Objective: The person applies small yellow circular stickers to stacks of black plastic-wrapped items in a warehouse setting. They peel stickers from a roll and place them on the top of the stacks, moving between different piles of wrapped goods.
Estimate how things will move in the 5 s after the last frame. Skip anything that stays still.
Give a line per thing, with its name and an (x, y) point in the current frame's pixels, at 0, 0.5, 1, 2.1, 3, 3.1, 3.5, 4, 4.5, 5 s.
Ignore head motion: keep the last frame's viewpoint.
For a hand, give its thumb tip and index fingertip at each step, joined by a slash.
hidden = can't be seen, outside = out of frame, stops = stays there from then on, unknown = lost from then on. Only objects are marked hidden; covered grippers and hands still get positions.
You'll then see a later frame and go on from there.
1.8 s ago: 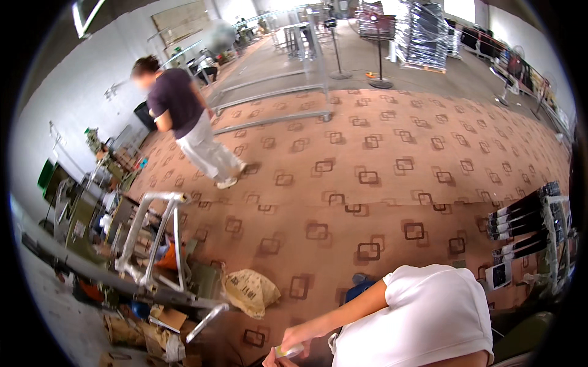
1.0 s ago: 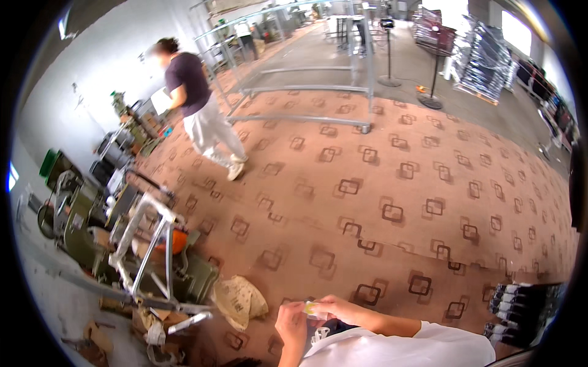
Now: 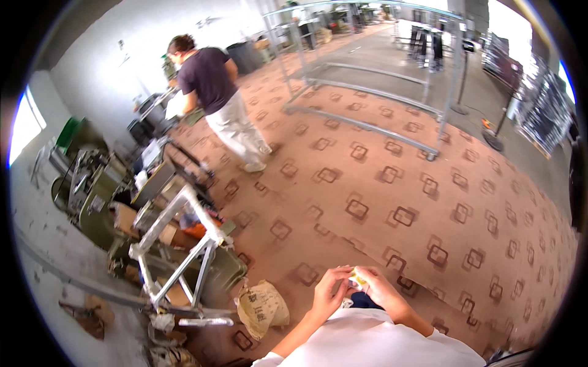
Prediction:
roll of yellow stickers: (358, 279) (361, 221) (293, 192) (224, 141) (210, 117) (205, 118) (193, 118) (197, 114) (208, 104) (205, 105)
left hand: (348, 281)/(350, 275) (350, 224)/(349, 214) (284, 198)/(279, 181) (222, 146)/(218, 139) (210, 117)/(211, 117) (206, 118)/(205, 118) (196, 119)/(195, 120) (200, 114)/(200, 113) (210, 105)/(213, 105) (208, 106)/(210, 104)
right hand: (359, 269)/(350, 273) (363, 214)/(354, 220) (293, 185)/(283, 190) (228, 139)/(225, 139) (210, 115)/(212, 116) (206, 116)/(207, 118) (194, 113)/(195, 114) (197, 112)/(201, 112) (205, 101)/(207, 101) (205, 104)/(207, 103)

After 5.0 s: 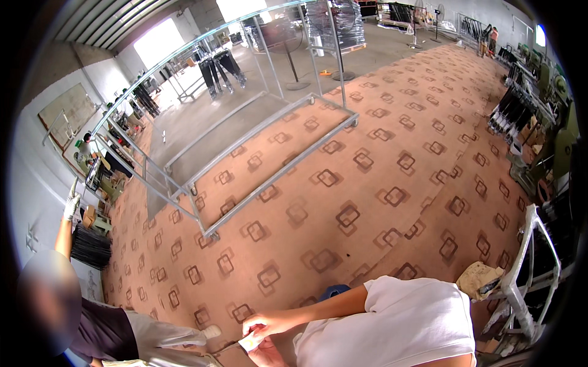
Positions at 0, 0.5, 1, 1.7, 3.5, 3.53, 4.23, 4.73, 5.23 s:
roll of yellow stickers: (250, 342) (250, 338) (245, 344) (249, 366) outside outside outside hidden hidden
left hand: (255, 335)/(245, 329) (250, 333)/(235, 328) (242, 338)/(226, 334) (242, 361)/(233, 355) outside outside outside unknown
right hand: (254, 340)/(249, 334) (251, 341)/(250, 335) (249, 346)/(249, 342) (250, 362)/(247, 358) outside outside outside outside outside

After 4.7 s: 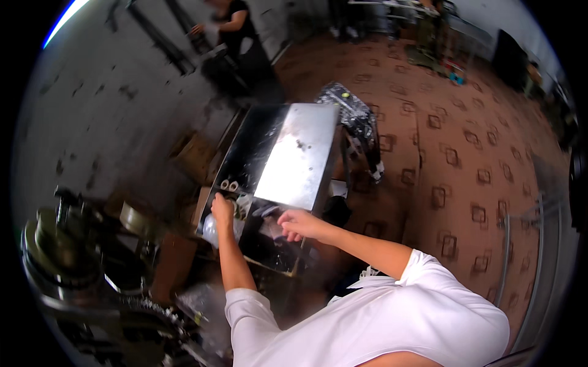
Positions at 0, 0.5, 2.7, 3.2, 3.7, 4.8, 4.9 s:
left hand: (228, 194)/(224, 193) (397, 177)/(426, 191) unknown
right hand: (284, 220)/(282, 221) (477, 225)/(443, 205) unknown

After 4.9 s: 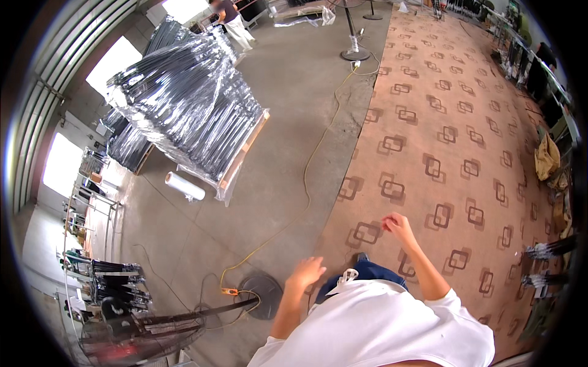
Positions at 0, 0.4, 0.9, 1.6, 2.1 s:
left hand: (324, 268)/(322, 258) (295, 227)/(293, 224) (304, 75)/(305, 71) (283, 70)/(283, 72) (264, 41)/(265, 41)
right hand: (386, 221)/(382, 222) (344, 156)/(341, 159) (356, 87)/(354, 88) (301, 50)/(301, 52) (290, 44)/(289, 46)

